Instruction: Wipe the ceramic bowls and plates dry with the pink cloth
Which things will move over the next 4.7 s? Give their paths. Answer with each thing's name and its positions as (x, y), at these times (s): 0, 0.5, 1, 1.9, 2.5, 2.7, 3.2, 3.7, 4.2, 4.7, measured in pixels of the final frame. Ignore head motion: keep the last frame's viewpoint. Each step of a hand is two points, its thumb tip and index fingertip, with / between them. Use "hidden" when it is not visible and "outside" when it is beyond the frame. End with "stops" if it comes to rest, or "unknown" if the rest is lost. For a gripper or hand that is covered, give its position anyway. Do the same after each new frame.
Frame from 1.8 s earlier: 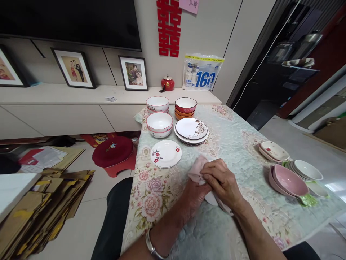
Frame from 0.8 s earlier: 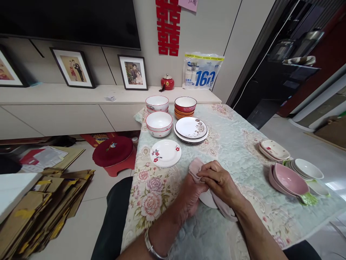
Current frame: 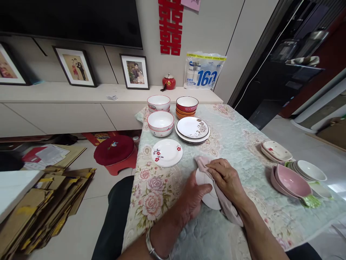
small white plate with red flowers: (209, 190) (210, 190) (209, 185) (207, 179) (210, 194) (211, 191) (209, 189) (210, 194) (210, 199) (210, 182)
pink cloth: (225, 200) (230, 201) (228, 201) (229, 200) (228, 205) (231, 204) (229, 203) (229, 205) (229, 208) (230, 200)
left hand: (215, 188)/(211, 171) (214, 192)/(212, 174) (216, 188)/(211, 169) (215, 182)/(208, 166) (215, 192)/(213, 175) (214, 192)/(213, 175) (217, 193)/(215, 174) (216, 196)/(215, 179) (215, 198)/(214, 183) (214, 186)/(210, 169)
right hand: (210, 169)/(205, 167) (213, 166)/(209, 168) (214, 166)/(209, 165) (217, 165)/(213, 167) (208, 174)/(202, 173) (214, 168)/(211, 170) (214, 167)/(210, 168) (210, 170)/(206, 171) (207, 173)/(203, 173) (218, 163)/(217, 165)

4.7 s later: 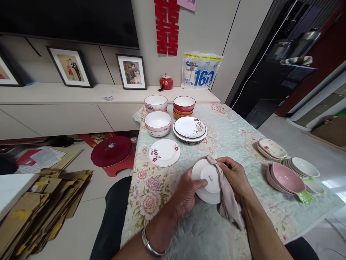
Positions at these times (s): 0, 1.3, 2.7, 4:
small white plate with red flowers: (207, 181) (207, 196) (207, 184) (205, 178)
pink cloth: (228, 198) (224, 206) (227, 204) (226, 200)
left hand: (211, 184)/(207, 168) (211, 190)/(210, 175) (212, 186)/(210, 169) (208, 182)/(205, 164)
right hand: (216, 162)/(214, 164) (205, 172)/(201, 172) (214, 165)/(211, 165) (219, 162)/(216, 160)

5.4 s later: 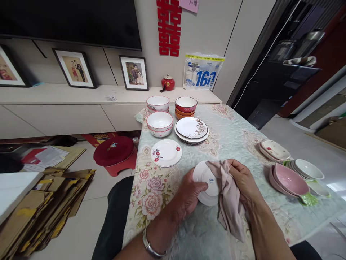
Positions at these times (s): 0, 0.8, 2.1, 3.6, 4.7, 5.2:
small white plate with red flowers: (207, 183) (206, 184) (207, 182) (210, 174) (213, 188) (211, 193)
pink cloth: (229, 199) (227, 211) (226, 212) (228, 201) (230, 211) (228, 218)
left hand: (211, 189)/(211, 169) (213, 189)/(212, 171) (213, 189)/(213, 171) (217, 184)/(212, 163) (218, 200)/(221, 180) (222, 200)/(223, 184)
right hand: (223, 163)/(223, 167) (211, 170)/(205, 168) (211, 174)/(204, 170) (225, 162)/(225, 160) (220, 164)/(219, 164) (208, 175)/(204, 173)

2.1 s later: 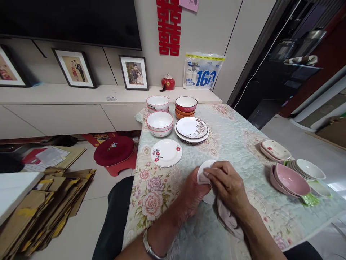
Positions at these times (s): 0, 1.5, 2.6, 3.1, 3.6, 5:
small white plate with red flowers: (207, 182) (211, 175) (214, 188) (211, 193) (211, 178) (211, 199)
pink cloth: (227, 213) (228, 201) (230, 211) (229, 219) (229, 205) (230, 219)
left hand: (214, 190)/(213, 171) (218, 185)/(212, 163) (219, 201)/(221, 180) (222, 200)/(224, 184) (217, 186)/(213, 168) (220, 194)/(220, 180)
right hand: (211, 174)/(204, 171) (225, 162)/(225, 161) (220, 164)/(219, 164) (208, 175)/(204, 174) (224, 162)/(223, 161) (211, 175)/(203, 174)

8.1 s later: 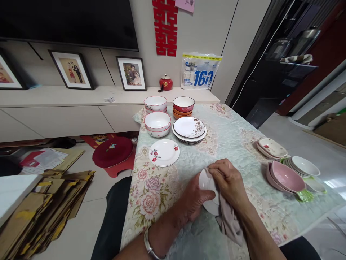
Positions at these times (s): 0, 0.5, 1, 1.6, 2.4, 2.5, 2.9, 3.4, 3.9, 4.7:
small white plate with red flowers: (210, 191) (211, 190) (208, 195) (209, 182) (210, 189) (209, 184) (211, 187) (208, 186) (203, 178) (203, 174)
pink cloth: (229, 216) (231, 209) (228, 213) (229, 209) (230, 207) (229, 207) (229, 210) (227, 214) (226, 218) (228, 215)
left hand: (219, 199)/(219, 178) (217, 198)/(218, 176) (215, 197)/(216, 177) (215, 188)/(210, 167) (214, 193)/(214, 173) (213, 188)/(212, 170) (219, 198)/(218, 172) (210, 197)/(214, 173) (205, 189)/(209, 168) (203, 181)/(205, 164)
right hand: (212, 169)/(208, 169) (218, 164)/(215, 165) (209, 172)/(205, 171) (219, 164)/(217, 164) (217, 165)/(216, 166) (218, 164)/(217, 165) (217, 165)/(215, 166) (212, 169)/(208, 169) (208, 175)/(204, 177) (213, 178)/(210, 182)

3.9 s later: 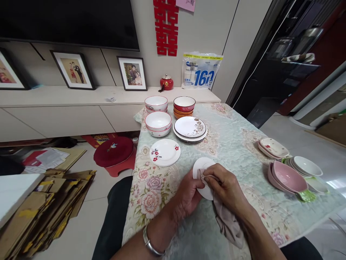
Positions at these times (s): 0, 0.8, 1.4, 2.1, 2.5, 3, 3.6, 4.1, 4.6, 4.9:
small white plate with red flowers: (204, 177) (204, 174) (204, 175) (206, 175) (205, 176) (198, 168) (213, 163) (206, 175) (206, 178) (208, 186)
pink cloth: (227, 217) (229, 215) (229, 214) (228, 215) (226, 214) (227, 219) (226, 206) (224, 208) (227, 204) (227, 214)
left hand: (206, 189)/(210, 167) (204, 180)/(206, 164) (204, 179)/(205, 165) (205, 168)/(208, 163) (203, 167)/(208, 165) (187, 160)/(197, 157) (198, 166)/(197, 164) (206, 171)/(203, 164) (206, 180)/(203, 163) (212, 191)/(213, 171)
right hand: (209, 175)/(205, 176) (214, 177)/(211, 181) (211, 175)/(208, 177) (216, 169)/(214, 169) (209, 172)/(206, 171) (203, 181)/(198, 170) (221, 165)/(219, 159) (212, 169)/(209, 165) (224, 164)/(219, 160) (215, 168)/(212, 167)

